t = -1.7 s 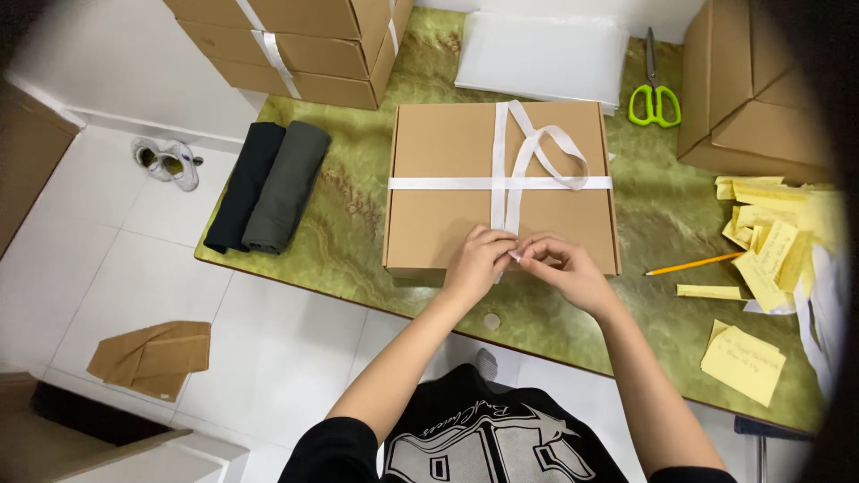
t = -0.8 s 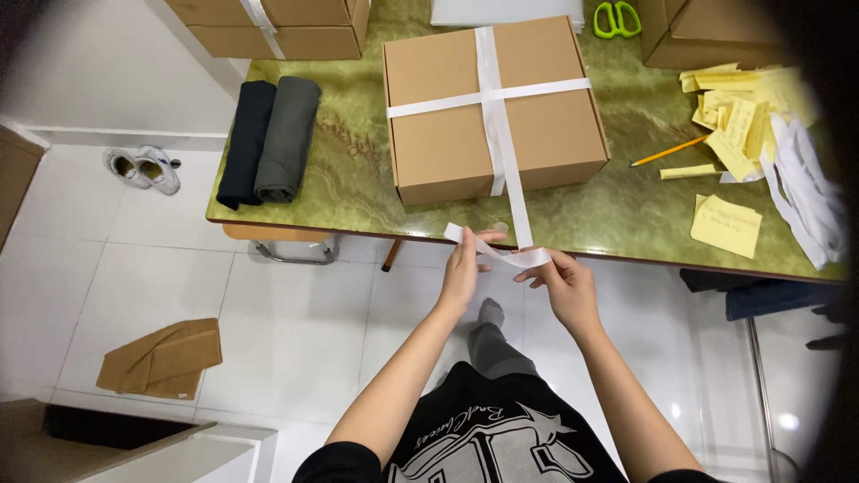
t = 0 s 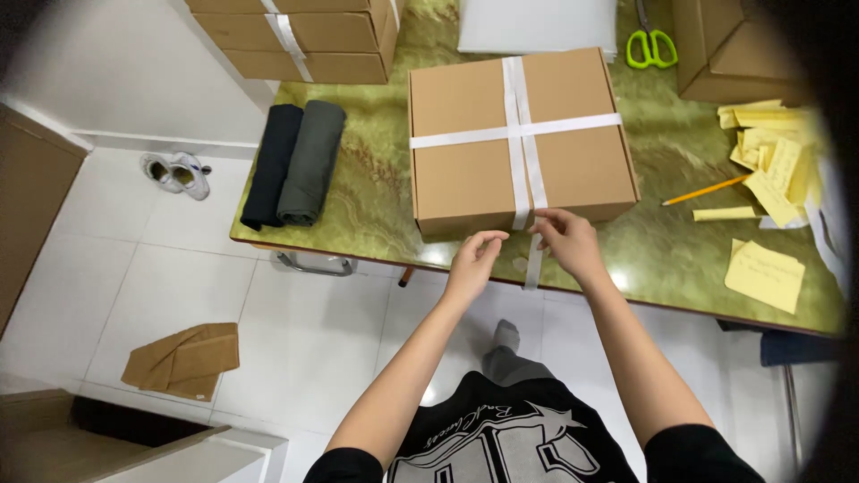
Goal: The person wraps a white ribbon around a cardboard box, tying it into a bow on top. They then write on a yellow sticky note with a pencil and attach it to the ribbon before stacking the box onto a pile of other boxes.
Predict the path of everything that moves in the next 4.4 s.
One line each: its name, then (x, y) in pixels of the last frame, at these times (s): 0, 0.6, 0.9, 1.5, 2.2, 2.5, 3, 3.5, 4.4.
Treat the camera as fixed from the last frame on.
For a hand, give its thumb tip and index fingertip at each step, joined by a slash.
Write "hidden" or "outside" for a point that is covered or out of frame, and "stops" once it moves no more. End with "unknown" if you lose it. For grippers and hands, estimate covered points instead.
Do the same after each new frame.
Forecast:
white ribbon: (521, 131) (519, 127) (526, 129) (520, 132) (512, 106) (512, 105) (518, 131) (526, 141) (513, 133)
left hand: (498, 241)/(505, 235) (510, 162)/(493, 156) (523, 151)/(513, 152) (519, 152)/(515, 151) (500, 134)/(510, 141) (469, 92)/(494, 100) (521, 154)/(528, 162) (507, 164)/(513, 191) (484, 126)/(481, 109)
right hand: (540, 225)/(537, 215) (511, 174)/(518, 174) (523, 175)/(527, 176) (499, 43)/(501, 56) outside (508, 97)/(483, 97) (534, 159)/(521, 165) (529, 151)/(509, 160) (507, 139)/(492, 145)

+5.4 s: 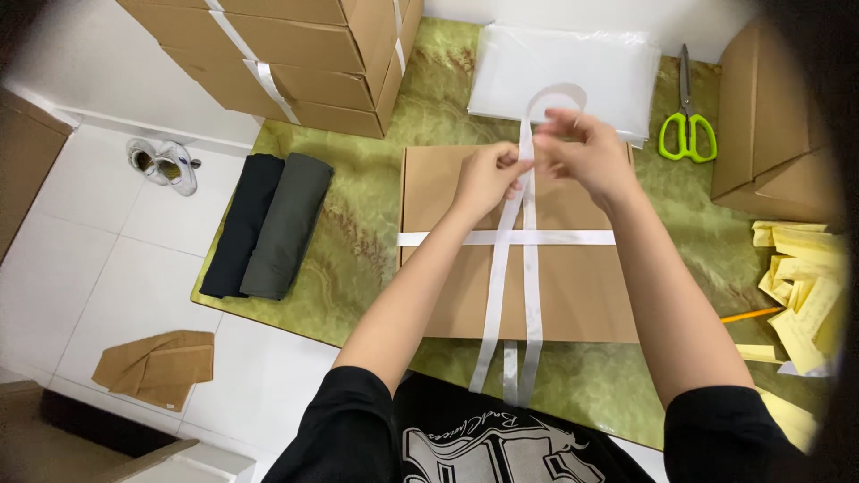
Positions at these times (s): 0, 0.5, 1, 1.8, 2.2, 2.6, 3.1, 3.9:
white ribbon: (518, 236) (521, 244) (528, 252) (522, 247) (524, 252) (526, 254) stops
left hand: (528, 167)/(526, 165) (541, 168)/(521, 162) (567, 120)/(550, 145) (508, 274)/(500, 254) (524, 316)/(526, 325) (527, 341)/(513, 340) (503, 344)/(544, 308) (427, 255)/(420, 282)
right hand: (531, 146)/(542, 129) (562, 74)/(555, 86) (535, 167)/(535, 175) (540, 163)/(527, 163) (556, 159)/(542, 160) (546, 156)/(534, 155) (566, 152)/(551, 155) (799, 206)/(800, 204)

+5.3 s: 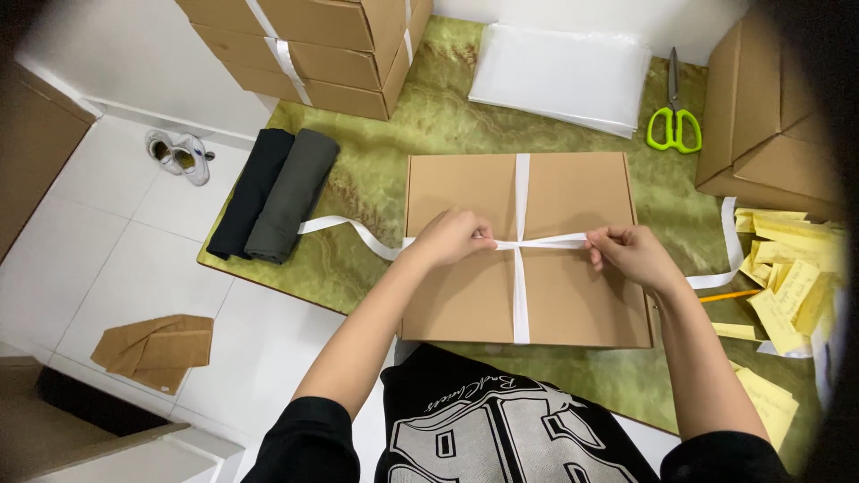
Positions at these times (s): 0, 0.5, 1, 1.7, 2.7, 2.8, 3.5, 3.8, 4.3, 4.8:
white ribbon: (519, 244) (524, 268) (528, 269) (521, 275) (523, 273) (525, 274) (528, 280) (531, 277) (533, 275) (536, 261)
left hand: (487, 248)/(483, 248) (488, 269)/(479, 272) (515, 243)/(514, 257) (519, 266)/(528, 266) (530, 280)/(535, 270) (530, 281)/(528, 267) (526, 291)/(541, 288) (530, 283)/(535, 287) (530, 281)/(531, 284) (462, 254)/(456, 247)
right hand: (591, 238)/(582, 248) (607, 256)/(610, 284) (576, 259)/(574, 281) (543, 276)/(535, 283) (531, 288)/(529, 274) (536, 289)/(540, 274) (560, 273)/(552, 266) (552, 286)/(542, 278) (547, 281)/(539, 282) (601, 268)/(598, 272)

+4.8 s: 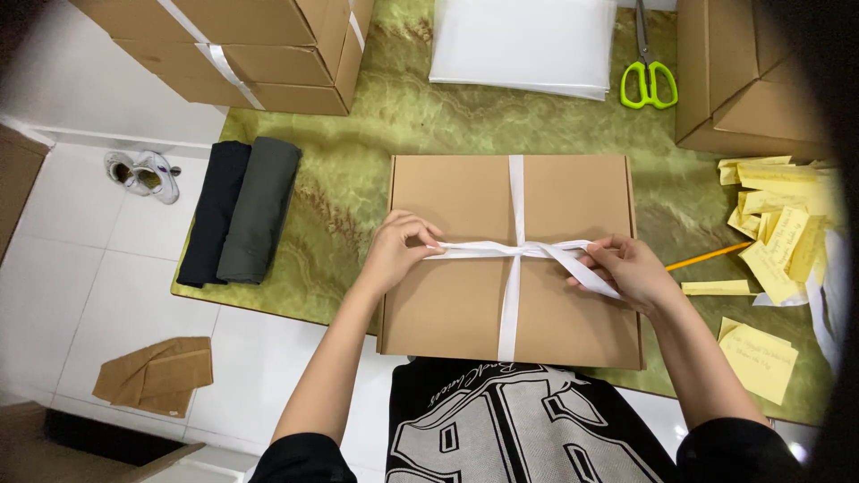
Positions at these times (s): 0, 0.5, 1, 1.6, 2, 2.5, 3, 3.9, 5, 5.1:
white ribbon: (519, 250) (518, 251) (518, 251) (518, 251) (514, 250) (515, 253) (515, 249) (521, 243) (508, 251) (485, 214)
left hand: (442, 254)/(434, 248) (472, 262)/(459, 238) (498, 327)/(497, 331) (461, 246)/(436, 223) (430, 282)/(428, 284) (480, 260)/(485, 246) (466, 247)/(464, 234) (534, 245)/(532, 243) (511, 271)/(510, 257) (551, 302)/(548, 286)
right hand: (588, 247)/(585, 250) (586, 249)/(582, 251) (605, 246)/(604, 226) (468, 322)/(454, 287) (505, 328)/(513, 328) (592, 255)/(584, 233) (598, 210)/(597, 195) (546, 280)/(557, 286) (612, 294)/(623, 275) (608, 300)/(632, 270)

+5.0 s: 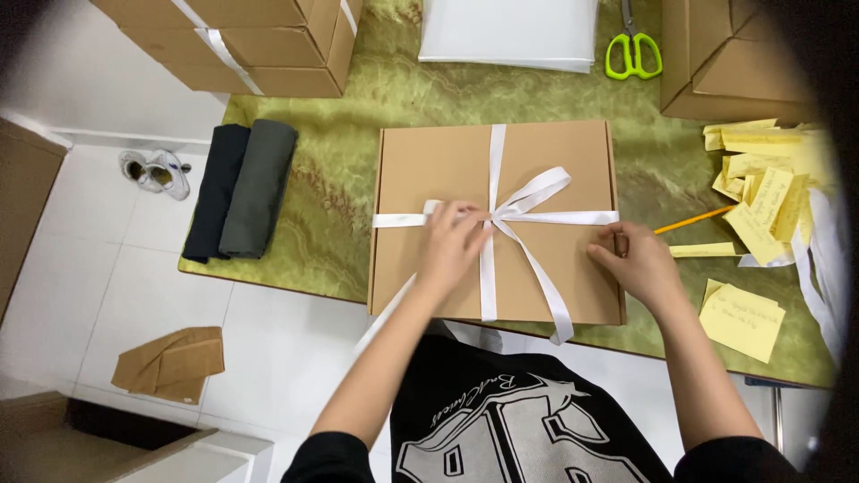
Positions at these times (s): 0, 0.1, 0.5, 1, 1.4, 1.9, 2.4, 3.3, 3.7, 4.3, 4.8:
flat brown cardboard box: (495, 220) (493, 220) (487, 219) (468, 184) stops
white ribbon: (493, 219) (469, 184) stops
yellow sticky note with handwriting: (742, 321) (742, 321) (742, 321) (742, 321) (742, 321) (748, 319) (744, 315) (729, 299) (736, 306) (782, 346) (749, 309)
yellow sticky note pad: (741, 319) (741, 319) (741, 319) (741, 319) (741, 319) (740, 316) (730, 312) (711, 300) (707, 309) (690, 301) (730, 285)
left hand: (491, 231)/(489, 217) (529, 259)/(526, 244) (559, 271)/(559, 253) (577, 251)/(582, 232) (637, 270)/(642, 249) (718, 335)/(734, 320) (738, 338)/(745, 329) (706, 283)/(697, 262) (716, 272)/(721, 266) (715, 286)/(697, 253) (751, 297)/(743, 266)
right hand: (591, 254)/(603, 237) (588, 260)/(611, 230) (579, 267)/(610, 265) (590, 229)/(588, 234) (604, 281)/(608, 270) (779, 355)/(782, 353) (782, 341)/(772, 340) (774, 317)/(811, 296) (786, 317)/(794, 310) (826, 350)/(834, 351) (785, 309)/(790, 311)

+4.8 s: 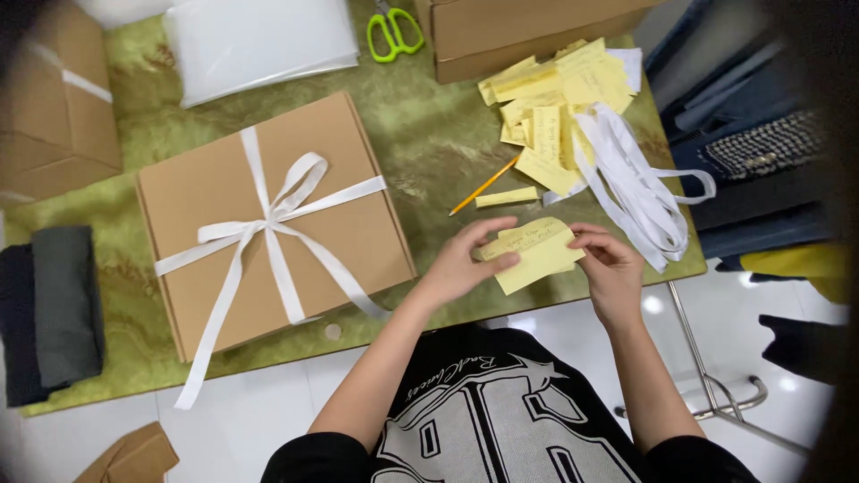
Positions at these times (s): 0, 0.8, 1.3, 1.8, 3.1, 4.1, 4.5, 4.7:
yellow sticky note with handwriting: (536, 256) (330, 289) (346, 277) (317, 231) (331, 233) (342, 222) stops
yellow sticky note pad: (532, 231) (538, 250) stops
yellow pencil: (485, 185) (485, 185) (485, 185) (495, 185) (386, 226) (378, 238) (388, 237) (388, 238)
left hand: (516, 255)/(515, 221) (319, 281)/(332, 281) (312, 277)/(315, 272) (295, 235)/(290, 236) (314, 245)/(315, 241) (305, 244)/(320, 246) stops
right hand: (568, 243)/(571, 244) (340, 277)/(343, 266) (377, 254)/(381, 251) (473, 198)/(496, 208) (334, 217)/(339, 210) (334, 233)/(333, 226) (343, 234)/(341, 229) (343, 234)/(341, 229)

